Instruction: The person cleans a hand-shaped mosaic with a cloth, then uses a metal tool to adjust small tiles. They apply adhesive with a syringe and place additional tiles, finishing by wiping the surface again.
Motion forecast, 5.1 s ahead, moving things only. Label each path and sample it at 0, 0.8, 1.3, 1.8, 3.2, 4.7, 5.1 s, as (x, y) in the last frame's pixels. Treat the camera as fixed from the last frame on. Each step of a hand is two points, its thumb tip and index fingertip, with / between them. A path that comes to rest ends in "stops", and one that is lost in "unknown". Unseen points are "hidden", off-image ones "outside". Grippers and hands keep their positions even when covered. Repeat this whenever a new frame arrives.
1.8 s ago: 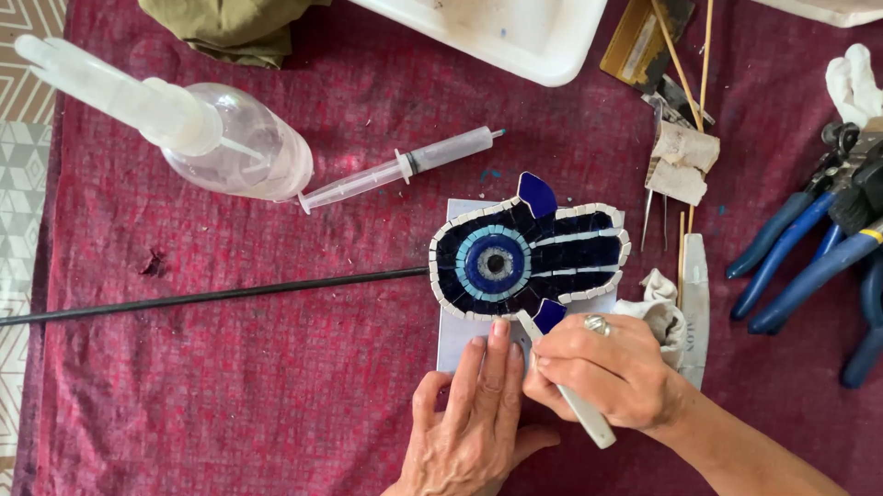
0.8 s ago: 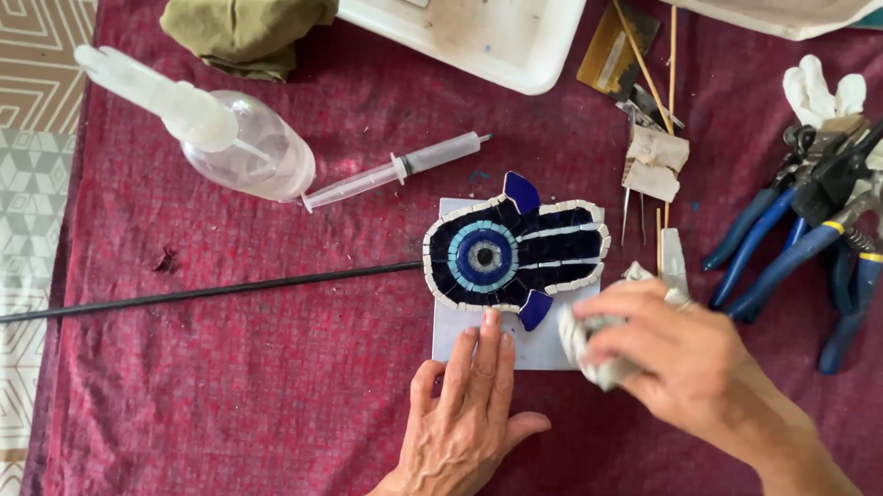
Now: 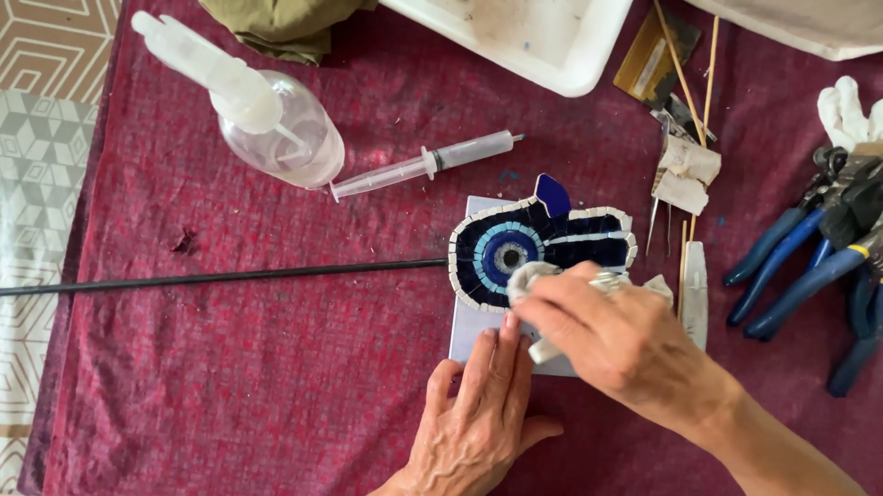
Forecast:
crumpled white cloth: (533, 280) (537, 275) (581, 310) (560, 286) (534, 276) (563, 272) (597, 318)
white-handled metal blade tool: (546, 350) (558, 345) (560, 350) (562, 356) (543, 363) (571, 357) hidden
right hand: (544, 292)/(522, 289) (554, 307)/(532, 300) (626, 260)/(577, 277) (563, 309)/(544, 318) (530, 310)/(514, 299) (587, 299)/(535, 286) (593, 276)/(590, 265)

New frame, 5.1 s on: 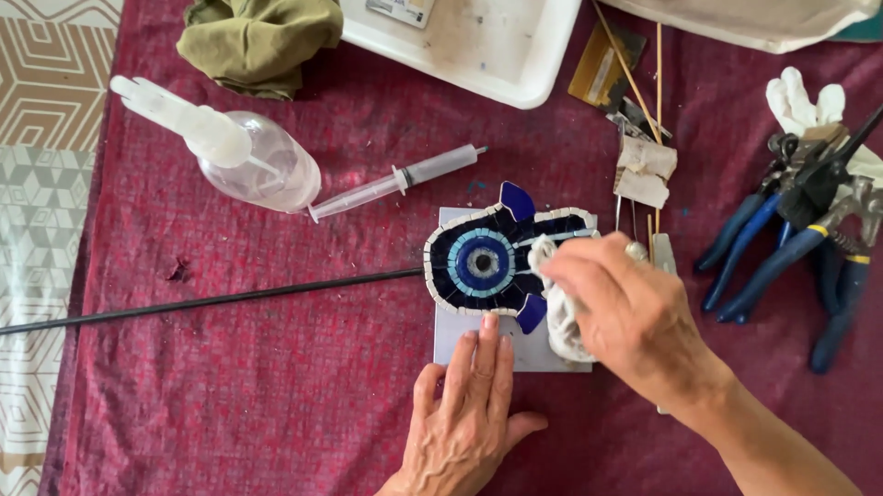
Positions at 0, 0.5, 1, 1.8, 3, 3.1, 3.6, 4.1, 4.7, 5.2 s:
crumpled white cloth: (560, 310) (575, 307) (589, 310) (569, 285) (608, 328) (601, 354) stops
white-handled metal blade tool: hidden hidden hidden (609, 350) (712, 400) (761, 349) (651, 364) (613, 297) (618, 280) (615, 282)
right hand: (553, 271)/(550, 261) (598, 247)/(562, 250) (600, 274)/(587, 264) (583, 308)/(558, 293) (650, 366)/(601, 350) (792, 340)/(640, 317) (630, 346)/(587, 380) (582, 313)/(582, 295) (589, 282)/(599, 275) (582, 285)/(593, 279)

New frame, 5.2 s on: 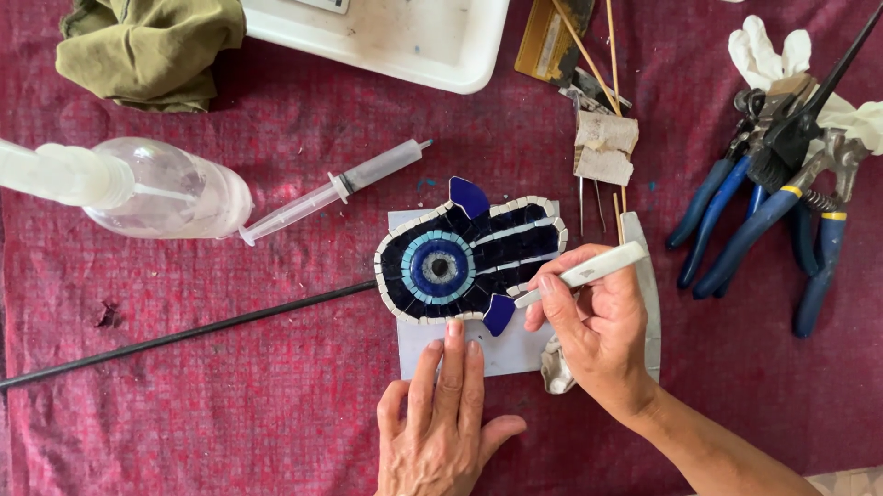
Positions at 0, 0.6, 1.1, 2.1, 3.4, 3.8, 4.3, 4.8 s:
white-handled metal blade tool: (579, 276) (581, 278) (572, 281) (568, 283) (634, 326) (535, 334) (559, 276) (518, 305)
left hand: (535, 418)/(474, 348) (534, 419)/(473, 347) (535, 417)/(473, 348) (534, 416)/(474, 347) (533, 412)/(472, 347) (524, 415)/(470, 349) (532, 456)/(516, 430) (483, 439)/(498, 399)
right hand: (545, 282)/(556, 274) (549, 283)/(558, 274) (534, 290)/(545, 281) (527, 289)/(534, 281) (596, 302)/(595, 301) (538, 335)/(515, 331) (556, 294)/(550, 269) (524, 317)/(523, 298)

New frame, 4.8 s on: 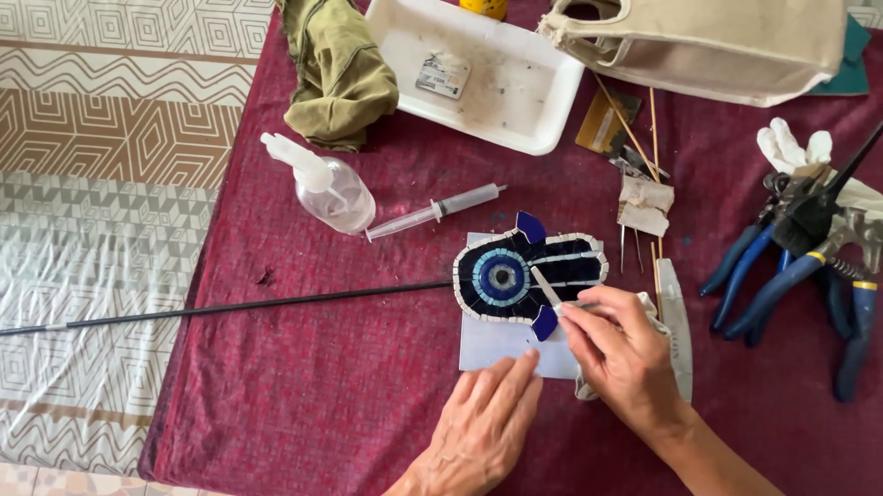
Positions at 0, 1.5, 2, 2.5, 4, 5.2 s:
white-handled metal blade tool: (560, 309) (624, 291) (605, 296) (593, 294) (625, 300) (562, 245)
left hand: (521, 403)/(537, 377) (570, 382)/(538, 278) (539, 384)/(485, 281) (550, 388)/(527, 287) (550, 375)/(523, 296) (557, 410)/(519, 324)
right hand: (564, 320)/(565, 303) (622, 299)/(634, 273) (600, 307)/(603, 287) (589, 315)/(592, 296) (613, 316)/(604, 277) (542, 251)/(557, 241)

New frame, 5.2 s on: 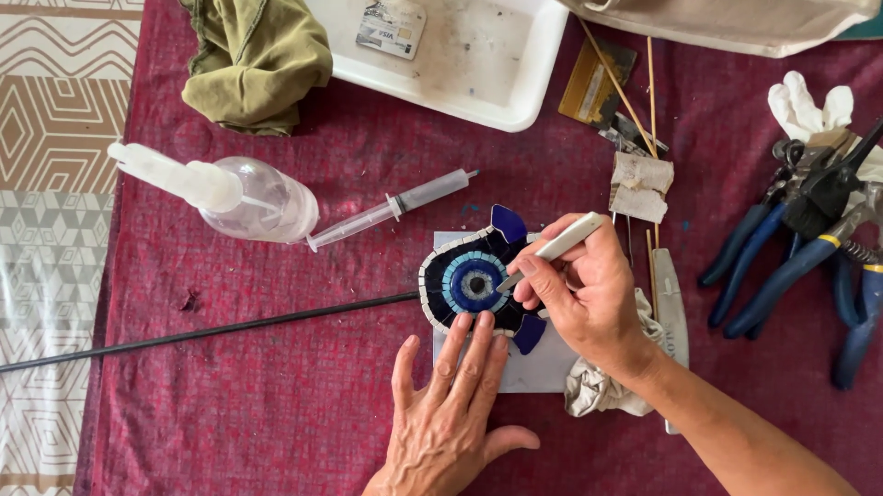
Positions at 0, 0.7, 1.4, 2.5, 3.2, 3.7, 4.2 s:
right hand: (527, 259)/(544, 245) (528, 257)/(550, 238) (522, 262)/(540, 245) (534, 254)/(569, 214) (529, 265)/(561, 227) (528, 265)/(564, 231) (530, 270)/(561, 235)

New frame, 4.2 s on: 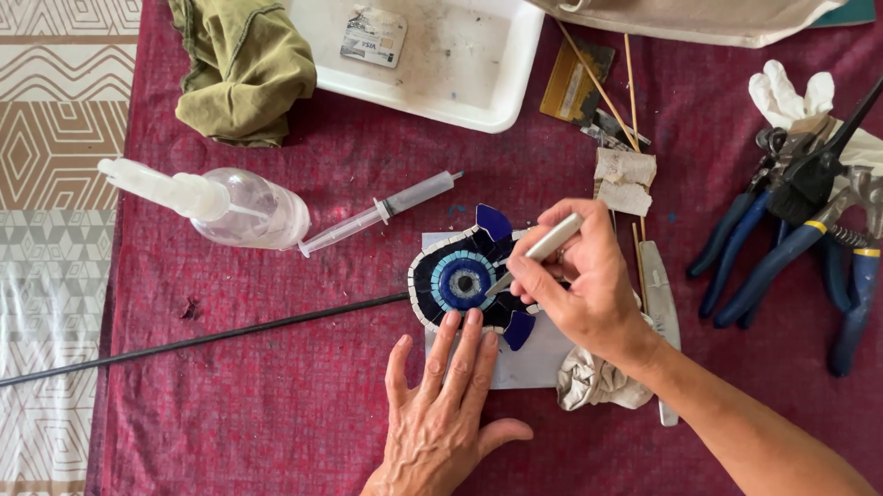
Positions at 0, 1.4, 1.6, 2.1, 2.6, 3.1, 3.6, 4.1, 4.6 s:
white-handled metal blade tool: (537, 252) (553, 266) (570, 266) (553, 272) (550, 272) (534, 286) (532, 295) (538, 298) (562, 255)
left hand: (540, 426)/(493, 332) (536, 423)/(490, 334) (535, 424)/(490, 334) (536, 424)/(488, 332) (530, 430)/(515, 383) (512, 400)/(475, 346) (519, 397)/(446, 315) (509, 393)/(436, 313) (521, 377)/(458, 277)
right hand: (513, 265)/(542, 230) (543, 268)/(566, 248) (564, 264)/(582, 246) (547, 276)/(564, 250) (546, 276)/(567, 249) (526, 291)/(543, 269) (526, 299)/(539, 281) (529, 299)/(543, 286) (573, 276)/(570, 284)

